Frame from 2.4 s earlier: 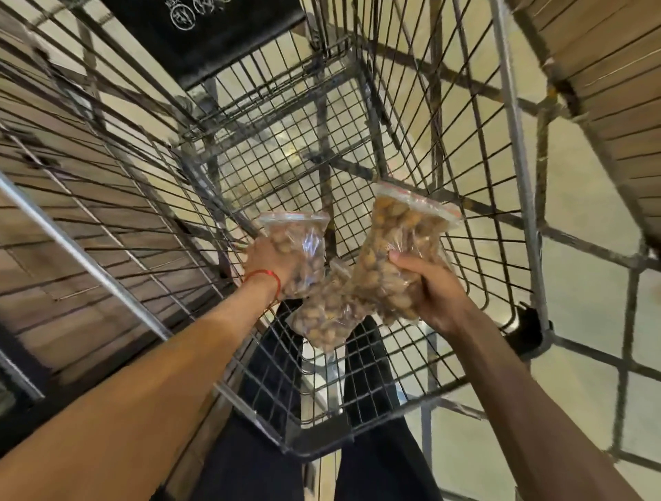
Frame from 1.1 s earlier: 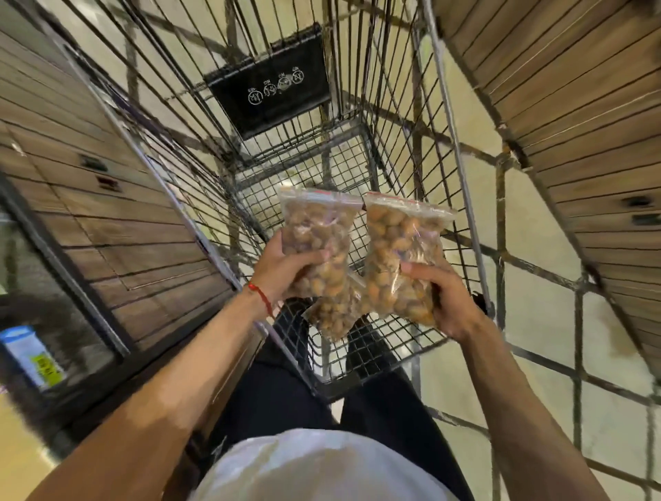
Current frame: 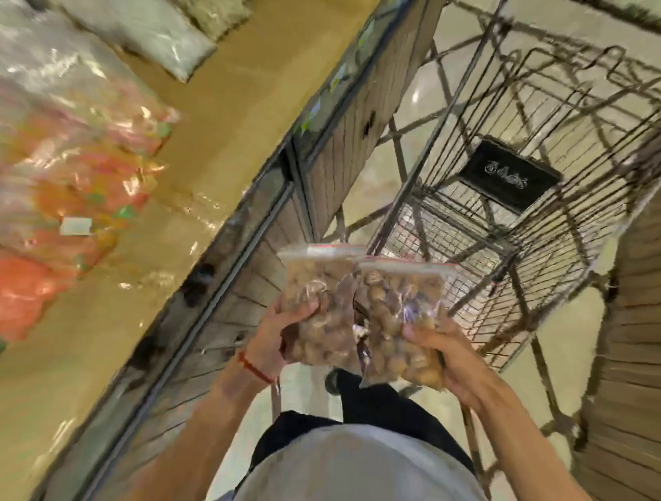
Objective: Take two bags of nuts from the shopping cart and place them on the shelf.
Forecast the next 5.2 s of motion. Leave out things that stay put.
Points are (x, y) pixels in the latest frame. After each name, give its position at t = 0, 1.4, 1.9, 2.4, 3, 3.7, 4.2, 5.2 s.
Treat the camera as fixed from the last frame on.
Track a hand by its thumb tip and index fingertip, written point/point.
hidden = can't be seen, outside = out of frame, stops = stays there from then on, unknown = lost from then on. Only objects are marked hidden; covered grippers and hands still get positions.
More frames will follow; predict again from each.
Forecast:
clear zip bag of light brown nuts: (403, 322) outside outside outside outside outside outside outside
clear zip bag of light brown nuts with white label: (320, 308) outside hidden hidden hidden hidden hidden outside
left hand: (323, 304)/(322, 299) outside outside outside outside outside outside outside
right hand: (397, 343)/(390, 314) outside outside outside outside outside outside outside

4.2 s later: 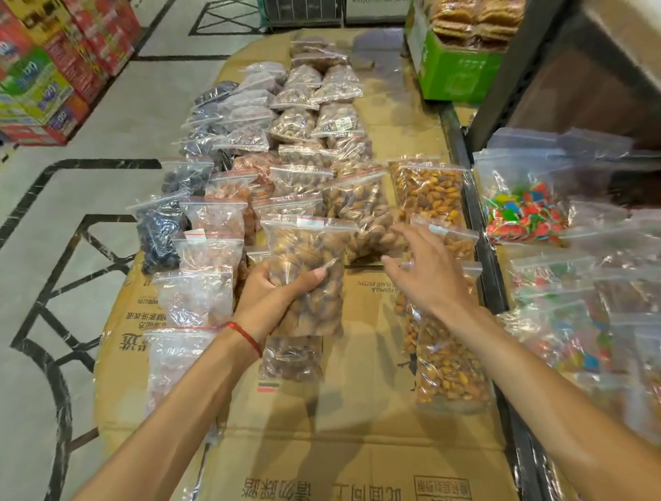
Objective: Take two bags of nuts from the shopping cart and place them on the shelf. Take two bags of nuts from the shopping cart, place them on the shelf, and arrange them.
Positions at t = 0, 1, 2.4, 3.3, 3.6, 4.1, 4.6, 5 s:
clear zip bag of light brown nuts with white label: (306, 276) (375, 256) (391, 312) hidden hidden hidden hidden hidden
left hand: (321, 278)/(312, 270) (378, 259)/(343, 248) (478, 500)/(468, 430) outside outside outside outside outside
right hand: (384, 255)/(391, 224) (428, 314)/(436, 285) outside/(573, 500) outside outside outside outside outside

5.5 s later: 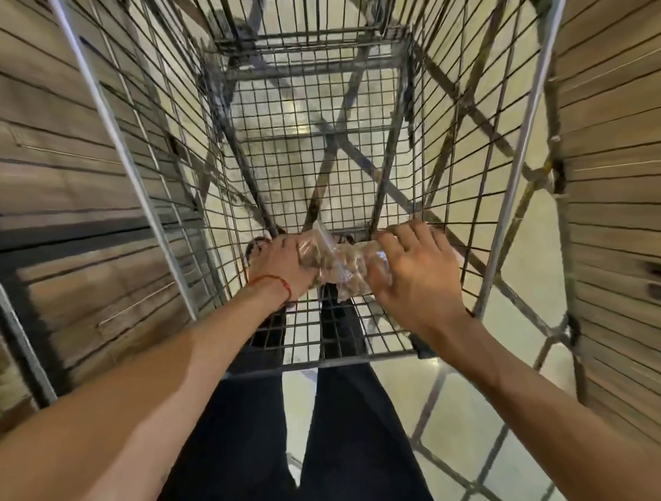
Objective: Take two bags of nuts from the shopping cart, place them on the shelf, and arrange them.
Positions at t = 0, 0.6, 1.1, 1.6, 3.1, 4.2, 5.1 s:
clear zip bag of light brown nuts: (316, 256) (310, 263) (314, 266) (287, 252) (273, 274) outside outside
clear zip bag of light brown nuts: (362, 267) (362, 267) (362, 267) (359, 268) (374, 251) outside outside
left hand: (318, 274)/(298, 247) (314, 275)/(294, 262) (325, 290)/(306, 270) (310, 261)/(281, 245) (293, 270)/(283, 264) outside outside
right hand: (376, 257)/(387, 245) (376, 259)/(385, 245) (375, 259)/(381, 245) (363, 256)/(359, 230) (362, 263)/(365, 235) outside outside

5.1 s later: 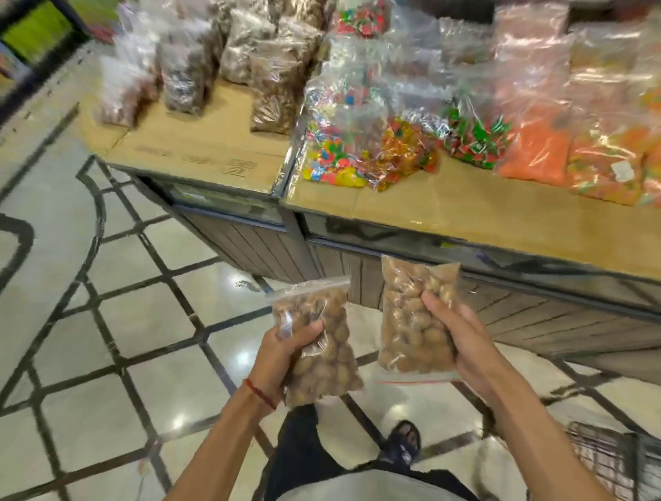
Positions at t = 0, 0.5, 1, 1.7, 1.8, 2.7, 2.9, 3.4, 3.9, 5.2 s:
clear zip bag of light brown nuts: (315, 342) (180, 225) (185, 137) (214, 63) (218, 61) (230, 69) (231, 70) (227, 53) stops
clear zip bag of light brown nuts: (418, 319) (274, 220) (256, 133) (235, 93) (235, 94) (237, 109) (234, 112) (217, 102) (202, 89) (204, 99)
left hand: (321, 328)/(319, 321) (187, 215)/(200, 218) (199, 134)/(196, 137) (228, 65)/(220, 67) (232, 61)/(224, 64) (234, 62)/(230, 65) (233, 53)/(228, 75) (206, 53)/(225, 74) (196, 64)/(184, 64) (195, 90)/(200, 90)
right hand: (424, 297)/(414, 291) (269, 196)/(278, 198) (248, 106)/(262, 115) (234, 71)/(249, 79) (234, 72)/(248, 80) (237, 88)/(252, 95) (233, 90)/(250, 99) (213, 69)/(233, 86) (210, 70)/(228, 83) (197, 91)/(223, 88)

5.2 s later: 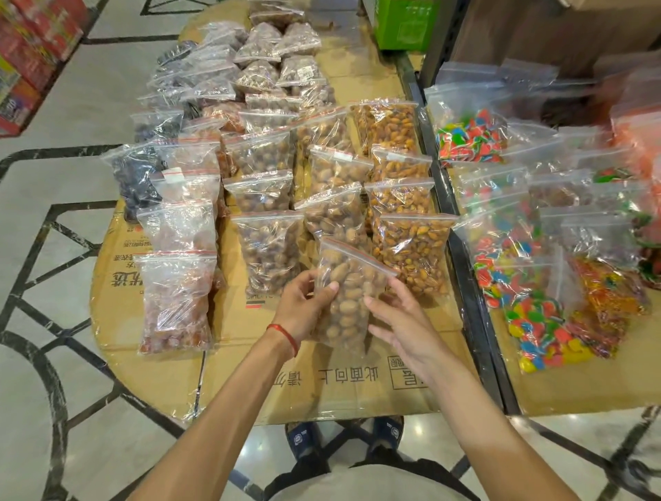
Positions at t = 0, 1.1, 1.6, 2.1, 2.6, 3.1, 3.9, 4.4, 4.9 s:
clear zip bag of light brown nuts: (349, 294) (343, 271) stops
left hand: (334, 286)/(334, 280) (336, 262)/(321, 257) (306, 273)/(296, 252) (273, 259)/(254, 238) (245, 198)/(233, 173) (257, 165)/(234, 140) (259, 147)/(242, 149) (262, 150)/(253, 157) (264, 214)/(239, 200)
right hand: (361, 300)/(372, 273) (355, 296)/(367, 270) (350, 285)/(362, 259) (337, 255)/(350, 234) (285, 202)/(307, 192) (270, 153)/(291, 142) (274, 151)/(294, 163) (276, 149)/(296, 160) (282, 211)/(289, 192)

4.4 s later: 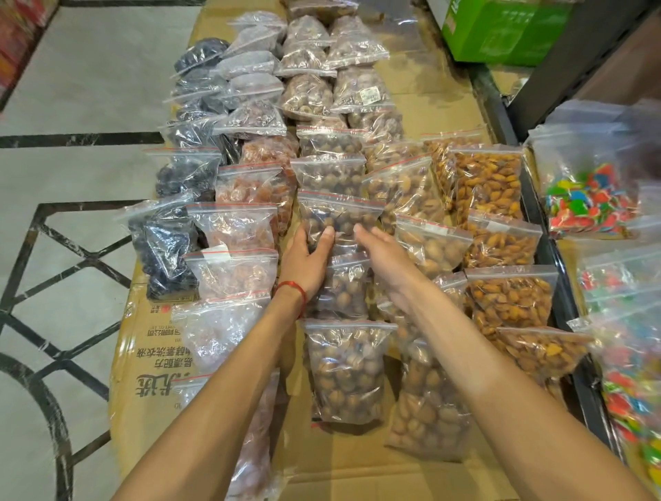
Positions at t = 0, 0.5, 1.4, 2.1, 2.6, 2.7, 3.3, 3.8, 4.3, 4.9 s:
clear zip bag of dark round nuts: (347, 371) (347, 371) (345, 365) (345, 347) (341, 343) (338, 343) (346, 357) stops
left hand: (336, 224)/(310, 215) (344, 322)/(300, 286) (320, 309)/(310, 285) (331, 292)/(304, 264) (324, 284)/(321, 286) (318, 285)/(318, 281) (338, 326)/(319, 283) (398, 391)/(391, 343) (485, 380)/(448, 323) (464, 280)/(437, 252)
right hand: (353, 223)/(367, 224) (372, 324)/(376, 290) (344, 323)/(369, 289) (364, 289)/(369, 278) (356, 287)/(363, 285) (354, 284)/(362, 285) (366, 339)/(380, 313) (440, 404)/(459, 364) (538, 388)/(542, 345) (509, 302)/(517, 272)

